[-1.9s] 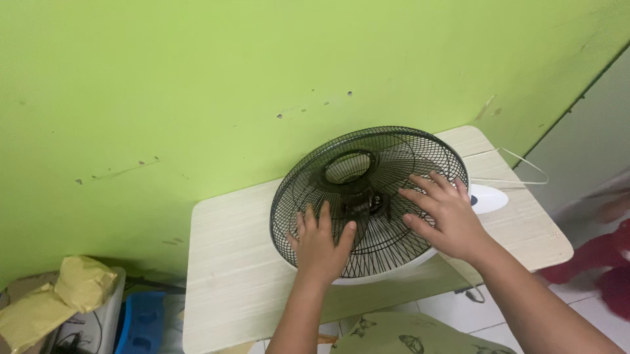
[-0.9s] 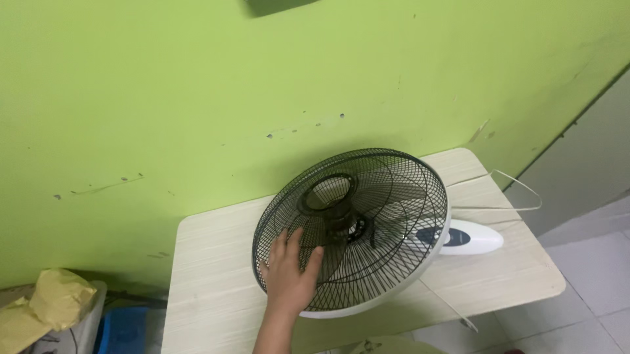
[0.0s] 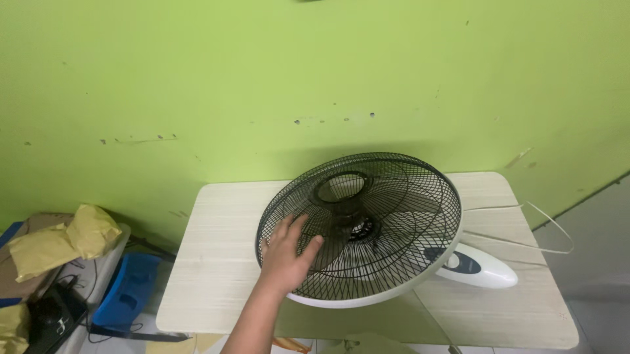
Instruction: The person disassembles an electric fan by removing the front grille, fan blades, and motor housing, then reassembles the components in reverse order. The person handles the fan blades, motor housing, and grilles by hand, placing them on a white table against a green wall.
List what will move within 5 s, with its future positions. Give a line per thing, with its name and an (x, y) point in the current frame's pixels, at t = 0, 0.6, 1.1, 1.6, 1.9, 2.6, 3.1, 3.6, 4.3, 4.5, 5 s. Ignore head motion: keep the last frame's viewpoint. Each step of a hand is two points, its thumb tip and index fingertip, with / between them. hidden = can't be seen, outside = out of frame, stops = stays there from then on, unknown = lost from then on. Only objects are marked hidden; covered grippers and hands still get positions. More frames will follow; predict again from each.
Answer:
front fan grille with white rim: (354, 214) (354, 216) (351, 216) (358, 232) (348, 238) (342, 249) (341, 257) (339, 254) (339, 261) (340, 261) (348, 261)
black rear fan grille: (360, 232) (361, 233) (366, 231) (374, 242) (356, 241) (348, 241) (339, 250) (336, 245) (334, 250) (335, 248) (339, 251)
white fan base with motor: (472, 266) (472, 266) (472, 266) (457, 304) (410, 254) (399, 234) (399, 237) (387, 227) (383, 223) stops
translucent three-blade fan rotor: (350, 218) (350, 218) (350, 218) (344, 238) (338, 237) (336, 247) (332, 256) (325, 253) (326, 261) (328, 261) (332, 262)
black blade cap nut: hidden hidden hidden (344, 222) (340, 229) (338, 249) (336, 261) (331, 257) (334, 266) (336, 266) (343, 268)
left hand: (319, 239)/(302, 216) (318, 239)/(302, 218) (264, 221)/(258, 215) (264, 218)/(282, 223) (249, 222)/(267, 225) (234, 252)/(246, 246) (232, 247)/(239, 243) (241, 198)/(242, 200) (246, 202)/(249, 204) (252, 213)/(249, 204) (251, 228)/(252, 213)
right hand: (563, 277)/(572, 262) (450, 267)/(444, 246) (380, 276)/(370, 241) (374, 336)/(362, 299) (374, 353)/(367, 324) (401, 325)/(408, 298) (430, 252)/(458, 227) (421, 232)/(445, 210) (429, 232)/(437, 222) (430, 232)/(439, 224) (439, 229)/(443, 220)

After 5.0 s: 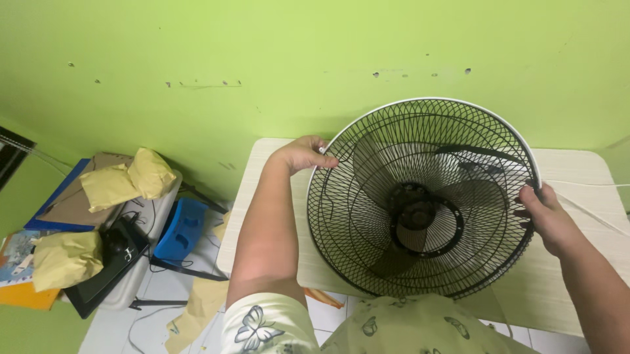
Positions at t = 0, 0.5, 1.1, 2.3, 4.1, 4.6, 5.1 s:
front fan grille with white rim: (424, 208) (425, 211) (428, 206) (427, 208) (483, 212) (541, 250) (580, 275)
black rear fan grille: (415, 199) (413, 200) (404, 202) (401, 205) (376, 190) (370, 187) (349, 188)
white fan base with motor: (480, 167) (470, 167) (425, 156) (425, 156) (425, 156) (434, 142) (417, 144)
translucent three-blade fan rotor: (412, 206) (411, 208) (395, 217) (395, 217) (395, 217) (378, 188) (358, 191)
black blade cap nut: (417, 215) (418, 218) hidden hidden hidden (377, 197) (356, 199)
left hand: (336, 164)/(332, 152) (341, 171)/(327, 155) (294, 110)/(316, 124) (336, 172)/(347, 174) (297, 162)/(297, 178) (272, 158)/(294, 169) (259, 169)/(272, 175)
right hand: (525, 188)/(523, 183) (518, 184)/(524, 177) (319, 200)/(310, 176) (319, 184)/(331, 182) (375, 219)/(401, 217) unknown

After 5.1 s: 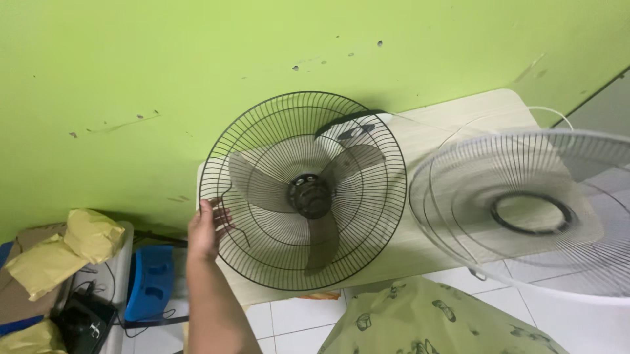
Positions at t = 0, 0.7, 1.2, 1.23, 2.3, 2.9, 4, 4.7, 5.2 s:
front fan grille with white rim: (530, 211) (487, 161) (481, 159) stops
translucent three-blade fan rotor: (310, 196) (306, 198) (300, 200) (300, 200) (302, 196) (300, 197) (302, 190) (301, 192) (298, 194)
black blade cap nut: (313, 200) (310, 201) (305, 203) (305, 203) (303, 203) (306, 200) (306, 198) (303, 201) (300, 203)
left hand: (203, 199)/(220, 199) (202, 202)/(212, 206) (227, 217)/(198, 215) (233, 219)/(206, 216) (279, 191)/(280, 190) (278, 194)/(280, 192) (281, 208)/(284, 206) stops
right hand: (590, 273)/(598, 277) (496, 249)/(503, 251) (374, 237)/(373, 212) (358, 237)/(356, 211) (302, 215)/(310, 206) (308, 214)/(316, 197) (309, 218)/(328, 197) (309, 221)/(322, 197) (306, 223)/(320, 197)

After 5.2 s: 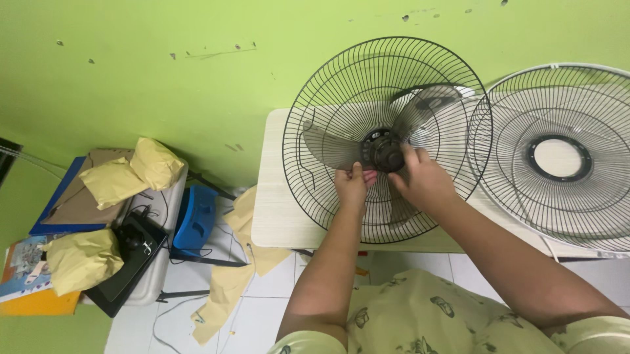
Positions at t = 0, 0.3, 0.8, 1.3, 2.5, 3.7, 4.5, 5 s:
translucent three-blade fan rotor: (382, 150) (381, 151) (383, 150) (385, 150) (387, 154) (560, 154) (542, 166) (571, 157)
black blade cap nut: (390, 156) (389, 157) (390, 155) (423, 161) (420, 159) outside outside outside
left hand: (358, 163)/(357, 162) (357, 163)/(356, 163) (358, 162)/(358, 165) (374, 163)/(364, 160) (398, 162)/(390, 150) (565, 156)/(560, 154) (545, 163)/(524, 164) (603, 176)/(583, 159)
right hand: (391, 177)/(409, 154) (389, 177)/(406, 153) (391, 171)/(404, 150) (411, 164)/(422, 156) (400, 165)/(414, 156) outside outside outside

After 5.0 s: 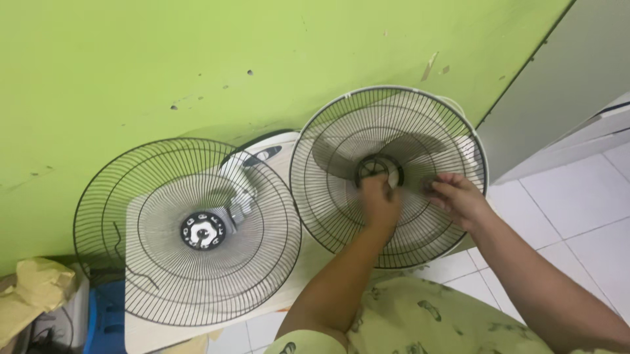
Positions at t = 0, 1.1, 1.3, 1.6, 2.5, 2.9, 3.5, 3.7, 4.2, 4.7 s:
black rear fan grille: (191, 231) (191, 231) (191, 231) (175, 237) (197, 226) stops
black blade cap nut: (430, 185) (366, 183) hidden hidden hidden hidden hidden hidden hidden hidden
left hand: (397, 190)/(381, 177) (344, 203)/(341, 195) (257, 217)/(254, 212) (132, 287)/(117, 283) (137, 310)/(112, 291) (135, 310)/(111, 290) (135, 305)/(111, 286) (135, 305)/(112, 286) stops
right hand: (436, 184)/(436, 180) (365, 199)/(367, 182) (310, 222)/(305, 206) (227, 256)/(210, 226) (208, 244)/(198, 226) (202, 247)/(204, 219) (205, 244)/(198, 215) (212, 243)/(186, 225) (210, 246)/(195, 224) (205, 251)/(186, 231)

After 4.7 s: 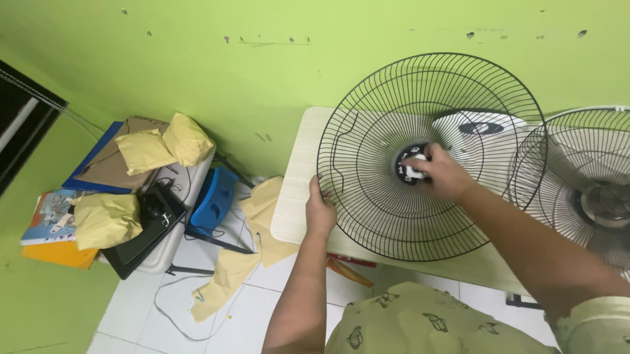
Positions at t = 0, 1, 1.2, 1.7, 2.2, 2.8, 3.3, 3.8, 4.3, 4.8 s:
right hand: (416, 188)/(409, 161) (407, 185)/(422, 156) (411, 181)/(407, 156) (412, 185)/(405, 158) (415, 189)/(411, 161) (409, 183)/(407, 161) (415, 181)/(406, 160) (418, 184)/(406, 159) (409, 184)/(416, 158) (412, 182)/(415, 155)

